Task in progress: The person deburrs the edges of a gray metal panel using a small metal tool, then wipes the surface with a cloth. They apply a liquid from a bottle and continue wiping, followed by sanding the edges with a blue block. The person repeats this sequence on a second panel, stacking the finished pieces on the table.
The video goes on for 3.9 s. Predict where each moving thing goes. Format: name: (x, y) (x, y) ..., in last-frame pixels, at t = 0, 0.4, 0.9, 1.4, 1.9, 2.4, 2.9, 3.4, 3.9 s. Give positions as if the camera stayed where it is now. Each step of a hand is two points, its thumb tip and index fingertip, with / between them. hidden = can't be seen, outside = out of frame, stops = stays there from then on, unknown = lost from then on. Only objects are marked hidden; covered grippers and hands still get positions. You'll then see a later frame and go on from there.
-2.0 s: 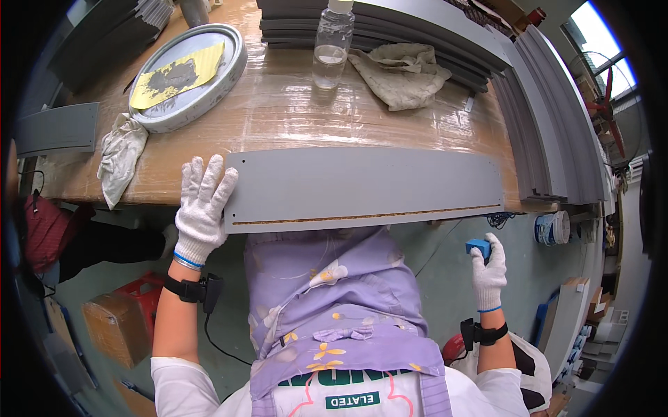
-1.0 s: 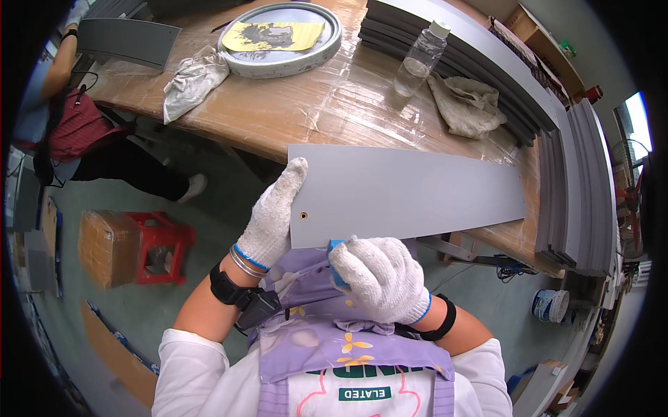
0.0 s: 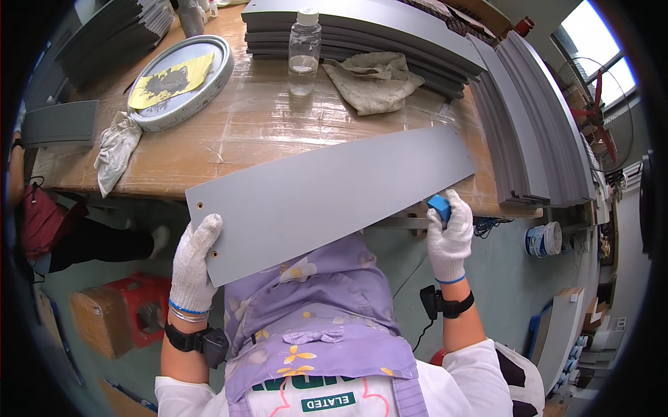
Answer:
gray panel with groove: (342, 194) (328, 212) (323, 204) (324, 204) (330, 212) (331, 215) (324, 212) (337, 217) (329, 222)
blue sanding block: (439, 207) (397, 245) (439, 214) (478, 189) (452, 147) (449, 142) (475, 189) (431, 136) (400, 143)
left hand: (207, 218)/(220, 207) (141, 247)/(157, 240) (142, 238)/(157, 235) (152, 234)/(169, 231) (176, 246)/(187, 241) (173, 245)/(186, 238) (172, 243)/(186, 236) (183, 238)/(197, 232) (189, 238)/(198, 231)
right hand: (426, 215)/(445, 195) (388, 254)/(411, 232) (431, 221)/(453, 199) (473, 191)/(490, 175) (453, 148)/(458, 133) (452, 143)/(454, 129) (475, 192)/(478, 173) (433, 136)/(430, 119) (403, 144)/(395, 127)

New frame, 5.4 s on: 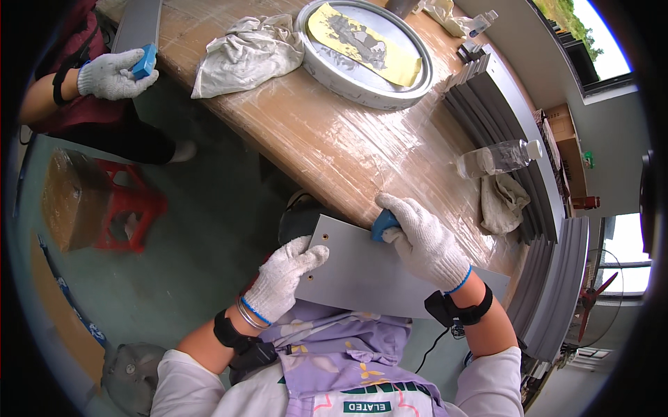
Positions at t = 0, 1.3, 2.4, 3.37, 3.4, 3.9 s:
gray panel with groove: (407, 279) (427, 248) (408, 271) (432, 315) (429, 323) (493, 283)
blue sanding block: (384, 224) (298, 303) (424, 101) (447, 111) stops
left hand: (323, 249)/(334, 247) (264, 242)/(346, 250) (266, 234)/(337, 235) (350, 321)/(362, 292) (348, 334)/(362, 309) (393, 325)/(421, 291)
right hand: (392, 233)/(376, 197) (331, 298)/(285, 265) (412, 104)/(416, 76) (479, 362)/(460, 334) (479, 363)/(462, 336) (528, 334)/(525, 322)

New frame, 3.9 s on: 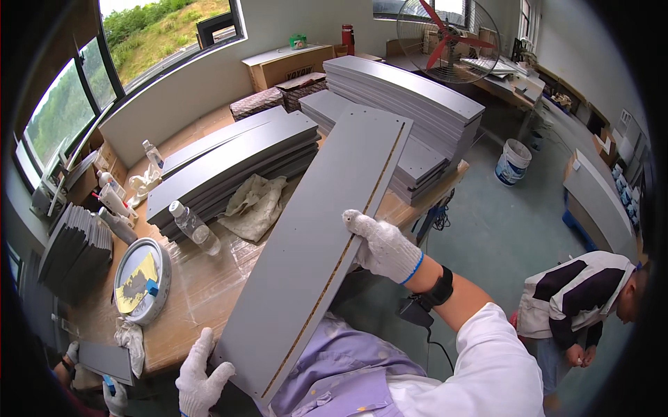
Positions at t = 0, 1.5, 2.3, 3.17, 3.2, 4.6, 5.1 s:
gray panel with groove: (318, 235) (360, 125) stops
gray panel with holes: (232, 158) (232, 158) (234, 167) (239, 238) (249, 248) (258, 297) (292, 287)
stained beige cloth: (252, 206) (252, 206) (252, 206) (252, 206) (252, 206) (246, 292) (251, 276)
left hand: (232, 370)/(224, 344) (306, 281)/(302, 269) (159, 214)/(151, 218) (130, 299)/(130, 281) (140, 309)/(141, 292) (217, 356)/(214, 345) (214, 356)/(212, 351)
right hand: (352, 216)/(339, 218) (446, 180)/(440, 178) (322, 127)/(334, 126) (376, 173)/(373, 176) (381, 181)/(379, 185) (255, 308)/(238, 277) (233, 251)/(230, 241)

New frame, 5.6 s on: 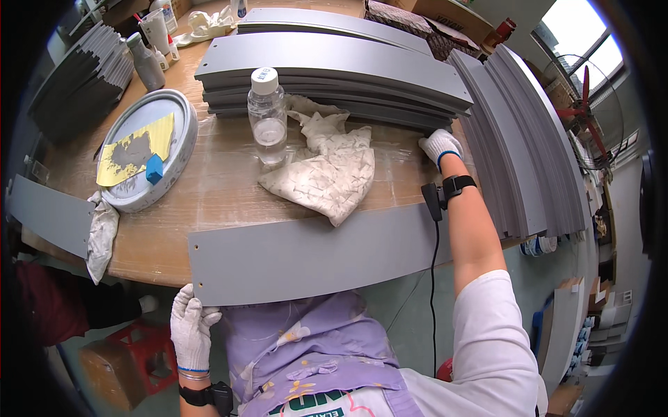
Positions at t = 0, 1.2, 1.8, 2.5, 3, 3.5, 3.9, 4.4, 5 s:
gray panel with holes: (329, 255) (310, 246) (306, 250) (296, 241) (297, 236) (296, 238) (304, 244) (304, 244) (343, 250)
small metal blade: hidden (205, 246) (193, 244) (207, 301) (209, 298) (207, 301) (188, 313) (290, 276) (402, 223)
left hand: (195, 298)/(195, 288) (233, 298)/(249, 292) (243, 296)/(262, 300) (239, 298)/(248, 290) (247, 301)/(252, 292) (243, 299)/(248, 293) (204, 314)/(188, 298) (203, 321)/(215, 312) (202, 297)/(222, 292)
right hand: (421, 144)/(435, 145) (227, 251)/(215, 229) (228, 258)/(204, 243) (240, 299)/(210, 281) (244, 294)/(212, 280) (244, 303)/(217, 291) (213, 316)/(201, 303) (221, 253)/(204, 237) (405, 234)/(408, 226)

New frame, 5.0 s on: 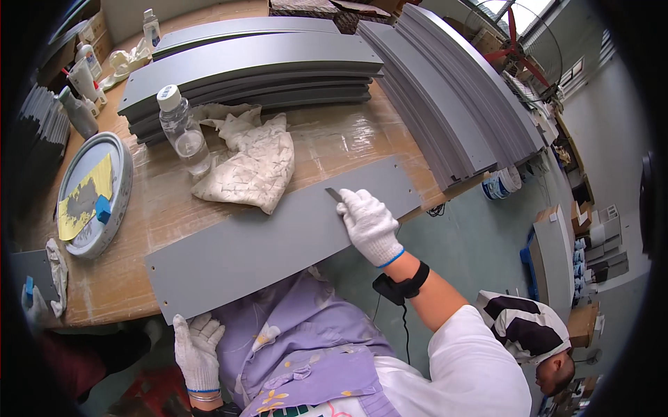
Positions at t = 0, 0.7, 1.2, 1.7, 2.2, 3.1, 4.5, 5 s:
gray panel with holes: (287, 238) (292, 241) (293, 239) (290, 238) (296, 236) (298, 236) (324, 221) (323, 221)
small metal blade: (335, 195) (370, 176) (399, 167) (385, 176) (411, 193) (405, 186) (402, 218) (398, 219)
left hand: (173, 319)/(192, 310) (196, 306)/(216, 304) (196, 307)/(216, 304) (194, 305)/(214, 303) (188, 298)/(205, 297) (184, 297)/(200, 296) (307, 277)/(301, 227) (305, 277)/(300, 227)
right hand: (344, 206)/(345, 197) (375, 191)/(376, 175) (399, 174)/(404, 164) (389, 189)/(390, 178) (410, 211)/(412, 193) (417, 196)/(414, 184) (420, 220)/(414, 209) (416, 218)/(409, 210)

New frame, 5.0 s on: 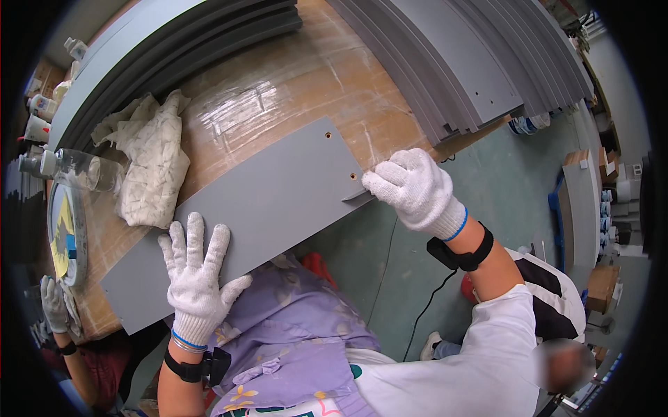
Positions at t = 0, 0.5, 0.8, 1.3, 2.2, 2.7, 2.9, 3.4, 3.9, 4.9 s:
gray panel with holes: (242, 217) (241, 216) (242, 216) (242, 217) (206, 239) (211, 232) (204, 232) (153, 277) (152, 278) (140, 287)
small metal blade: (356, 196) (359, 217) (355, 186) (351, 237) (368, 147) (367, 134) (327, 132) (143, 279) (126, 294) (144, 325)
right hand: (386, 193)/(372, 182) (388, 211)/(374, 202) (386, 187)/(371, 177) (348, 240)/(336, 239) (369, 152)/(359, 152) (363, 145)/(365, 149) (328, 146)/(327, 150) (150, 286)/(152, 282) (141, 297)/(125, 294) (154, 321)/(140, 317)

